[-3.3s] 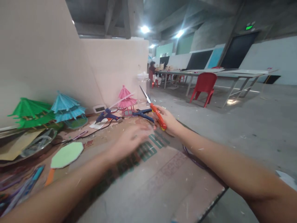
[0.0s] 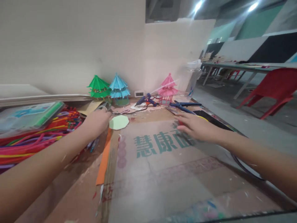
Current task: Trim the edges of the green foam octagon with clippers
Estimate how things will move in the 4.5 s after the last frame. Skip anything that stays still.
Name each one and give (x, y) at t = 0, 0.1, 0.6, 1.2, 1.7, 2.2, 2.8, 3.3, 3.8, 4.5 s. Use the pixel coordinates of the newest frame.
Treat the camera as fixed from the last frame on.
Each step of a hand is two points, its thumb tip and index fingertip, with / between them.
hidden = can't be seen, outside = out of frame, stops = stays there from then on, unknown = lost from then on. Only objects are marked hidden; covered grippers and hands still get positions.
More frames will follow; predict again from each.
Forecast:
green foam octagon: (119, 122) (119, 122) (119, 122) (119, 122) (119, 122) (119, 122) (119, 122) (119, 122) (119, 122) (111, 118)
yellow sandpaper sheet: (90, 108) (90, 108) (90, 108) (90, 108) (90, 108) (90, 108) (90, 108) (87, 104) (127, 135) (156, 131)
left hand: (114, 120)/(115, 119) (125, 136)/(128, 130) (124, 128)/(129, 124) (122, 129)/(128, 125) (126, 130)/(127, 127) (112, 120)/(116, 113) (81, 105)/(82, 105) (87, 108)/(80, 106) (106, 140)/(117, 120) (128, 146)/(132, 144)
right hand: (175, 128)/(169, 123) (157, 166)/(146, 153) (162, 156)/(154, 140) (173, 153)/(168, 140) (161, 136)/(157, 141) (144, 136)/(141, 139) (135, 129)/(143, 134) (136, 128)/(143, 133) (122, 111)/(123, 110) (109, 122)/(112, 111)

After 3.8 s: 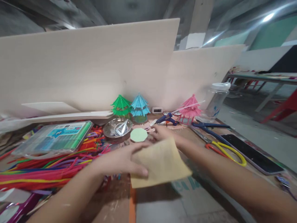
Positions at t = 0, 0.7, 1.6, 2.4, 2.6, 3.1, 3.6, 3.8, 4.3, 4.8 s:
green foam octagon: (139, 135) (134, 136) (176, 153) (179, 165) (176, 162) (188, 143) stops
yellow sandpaper sheet: (159, 163) (186, 155) stops
left hand: (144, 173)/(149, 146) (160, 175)/(162, 171) (167, 185)/(169, 171) (164, 166)/(159, 163) (154, 155)/(155, 160) (158, 170)/(159, 152) (143, 166)/(145, 156) (142, 168)/(143, 156) outside (163, 192)/(165, 187)
right hand: (148, 131)/(147, 129) (134, 141)/(135, 128) (176, 154)/(171, 147) (177, 168)/(173, 167) (173, 163)/(173, 164) (185, 146)/(189, 145) stops

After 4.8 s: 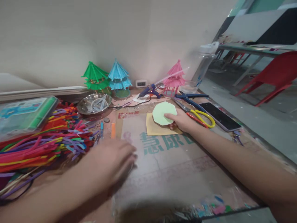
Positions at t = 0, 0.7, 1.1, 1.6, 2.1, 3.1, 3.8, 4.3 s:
green foam octagon: (164, 113) (170, 110) (164, 121) (167, 129) (168, 136) (160, 129) (158, 123) (158, 124)
yellow sandpaper sheet: (161, 126) (161, 126) (150, 131) (156, 145) stops
left hand: (134, 158)/(138, 154) (156, 151)/(160, 139) (147, 149)/(158, 147) (148, 146)/(152, 143) (148, 150)/(153, 142) (151, 151)/(154, 143) (151, 135)/(152, 137) (148, 130)/(148, 136)
right hand: (163, 116)/(165, 116) (170, 113)/(166, 110) (164, 124)/(162, 124) (165, 134)/(166, 139) (163, 139)/(166, 145) (158, 137)/(162, 142) (159, 124)/(158, 131) (158, 126)/(161, 133)

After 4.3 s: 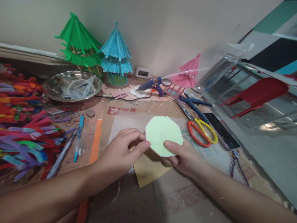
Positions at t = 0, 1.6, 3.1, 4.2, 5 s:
left hand: (149, 142)/(147, 149) (150, 166)/(153, 156) (151, 153)/(149, 146) (147, 141)/(141, 148) (146, 139)/(149, 146)
right hand: (166, 142)/(166, 149) (163, 145)/(157, 139) (166, 132)/(164, 135) (160, 144)/(154, 144) (168, 133)/(160, 150)

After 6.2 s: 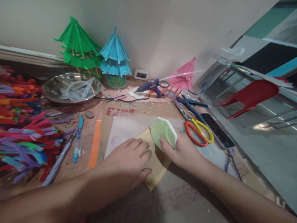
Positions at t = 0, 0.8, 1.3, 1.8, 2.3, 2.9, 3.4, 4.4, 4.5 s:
green foam octagon: (164, 133) (159, 130) (156, 127) (166, 136) (164, 137) (162, 135) (175, 126) (157, 129) (158, 130)
left hand: (150, 170)/(150, 157) (150, 170)/(149, 157) (150, 170)/(149, 157) (148, 147)/(145, 144) (152, 150)/(147, 157) (152, 153)/(141, 151) (149, 166)/(150, 158) (149, 171)/(149, 158) (149, 171)/(149, 158)
right hand: (162, 141)/(158, 139) (157, 136)/(154, 128) (154, 135)/(152, 129) (169, 132)/(166, 137) (175, 136)/(164, 138) (167, 141)/(159, 150) (169, 137)/(165, 128) (153, 136)/(151, 136) (155, 139)/(152, 139)

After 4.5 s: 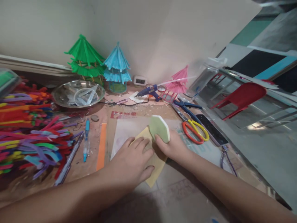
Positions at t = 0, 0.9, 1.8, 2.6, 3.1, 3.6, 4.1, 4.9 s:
green foam octagon: (159, 129) (158, 126) (158, 128) (159, 127) (164, 129) (164, 133) (162, 138) (162, 122)
left hand: (153, 167)/(152, 156) (151, 168)/(151, 159) (148, 138)/(151, 136) (148, 135)/(145, 140) (153, 163)/(152, 155) (153, 162)/(153, 155) (153, 162)/(151, 156) (147, 141)/(149, 143)
right hand: (156, 138)/(153, 138) (153, 131)/(153, 132) (162, 127)/(154, 132) (161, 132)/(156, 137) (162, 135)/(162, 118) (162, 138)/(160, 119) (159, 141)/(157, 122) (165, 125)/(161, 128)

